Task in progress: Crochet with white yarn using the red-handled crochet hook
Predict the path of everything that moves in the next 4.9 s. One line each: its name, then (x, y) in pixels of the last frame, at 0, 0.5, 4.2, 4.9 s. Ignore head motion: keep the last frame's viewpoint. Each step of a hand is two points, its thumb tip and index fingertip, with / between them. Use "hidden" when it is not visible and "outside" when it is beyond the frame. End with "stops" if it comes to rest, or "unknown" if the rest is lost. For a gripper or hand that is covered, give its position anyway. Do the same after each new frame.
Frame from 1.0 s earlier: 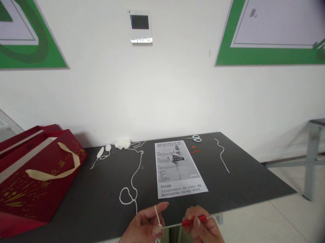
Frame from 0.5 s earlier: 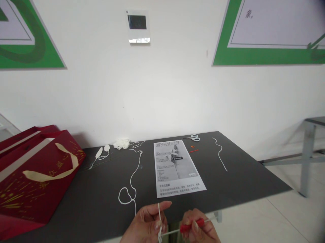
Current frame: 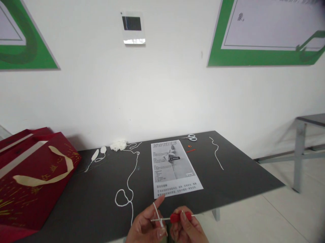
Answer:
red-handled crochet hook: (176, 217) (178, 223) hidden (184, 230)
white yarn with crocheted chain: (161, 222) (163, 232) outside (156, 239)
left hand: (162, 229)/(162, 197) (167, 240)/(164, 196) (159, 241)/(166, 213) (158, 233)/(166, 210)
right hand: (181, 211)/(178, 212) (182, 213)/(179, 220) unknown

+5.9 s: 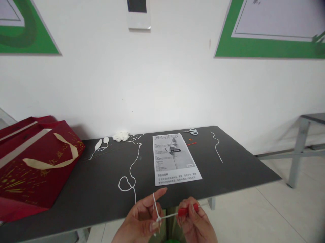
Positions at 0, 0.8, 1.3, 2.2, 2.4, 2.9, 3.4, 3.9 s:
red-handled crochet hook: (184, 211) (187, 215) (178, 212) (176, 210) (174, 212) (176, 223) (173, 216) (174, 216)
white yarn with crocheted chain: (159, 219) (159, 224) (161, 217) (161, 217) (160, 216) (163, 230) (163, 223) (160, 225)
left hand: (158, 224)/(164, 191) (160, 217)/(166, 195) (165, 227)/(163, 187) (163, 226)/(164, 190) (163, 219)/(162, 181) (165, 211)/(170, 191) (166, 237)/(162, 184) (161, 235)/(161, 186)
right hand: (189, 206)/(187, 208) (193, 209)/(189, 216) (183, 206)/(180, 207) (181, 205)/(177, 204) (180, 206)/(177, 208) (182, 210)/(178, 217) (178, 208)/(174, 211) (179, 208)/(175, 212)

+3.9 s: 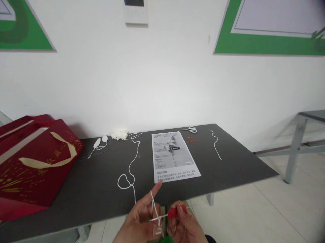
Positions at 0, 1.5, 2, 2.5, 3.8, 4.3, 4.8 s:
red-handled crochet hook: (173, 213) hidden hidden (185, 216) (176, 216) (175, 210) (173, 213)
white yarn with crocheted chain: (159, 221) (161, 211) (156, 218) (153, 223) (160, 224) (162, 219) (161, 221)
left hand: (160, 231)/(160, 183) (161, 211)/(150, 179) (157, 211)/(165, 189) (153, 208)/(166, 195) (163, 218)/(165, 187) (164, 234)/(165, 187) (164, 232)/(162, 182)

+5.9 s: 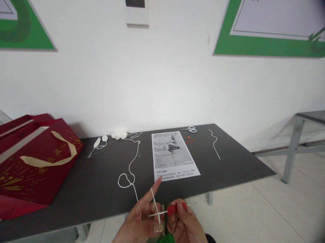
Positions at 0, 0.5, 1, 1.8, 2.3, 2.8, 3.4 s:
red-handled crochet hook: (172, 210) (176, 213) (181, 216) (186, 212) (177, 208) (176, 203) (176, 206)
white yarn with crocheted chain: (159, 218) (159, 211) (160, 214) (155, 218) (162, 215) stops
left hand: (161, 230)/(160, 180) (162, 213)/(152, 179) (159, 226)/(165, 189) (155, 214)/(166, 194) (165, 225)/(168, 190) (168, 229)/(169, 193) (165, 223)/(165, 188)

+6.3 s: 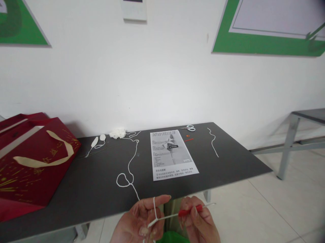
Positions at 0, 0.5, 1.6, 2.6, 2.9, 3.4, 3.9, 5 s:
red-handled crochet hook: (185, 212) (177, 203) (175, 204) (174, 203) (174, 205) (175, 205) hidden (188, 214)
white yarn with crocheted chain: (153, 222) (167, 212) (163, 209) (162, 212) (161, 213) (162, 214) (164, 210) (153, 223)
left hand: (154, 211)/(167, 199) (171, 227)/(169, 207) (163, 219)/(166, 189) (167, 218)/(166, 183) (167, 223)/(166, 184) (166, 226)/(163, 182) (166, 220)/(164, 187) (153, 216)/(166, 200)
right hand: (192, 205)/(188, 210) (181, 199)/(177, 199) stops

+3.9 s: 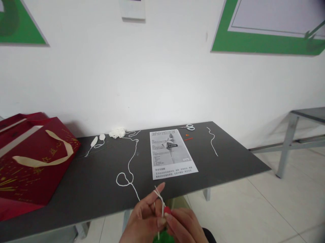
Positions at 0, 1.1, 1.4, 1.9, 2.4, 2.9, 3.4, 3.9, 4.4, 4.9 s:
red-handled crochet hook: hidden (187, 212) (183, 208) (177, 201) (175, 203) (177, 200) (175, 204) (174, 205) (174, 206) (177, 203)
white yarn with crocheted chain: (163, 209) (152, 220) (157, 215) (167, 212) (163, 213) (164, 210) (163, 214) (160, 208) stops
left hand: (165, 218)/(164, 185) (152, 214)/(165, 199) (158, 216)/(165, 194) (172, 230)/(166, 225) (170, 226)/(168, 187) (172, 231)/(166, 220) (167, 226)/(166, 186) (167, 227)/(165, 188) (163, 210)/(164, 206) (162, 207)/(158, 186)

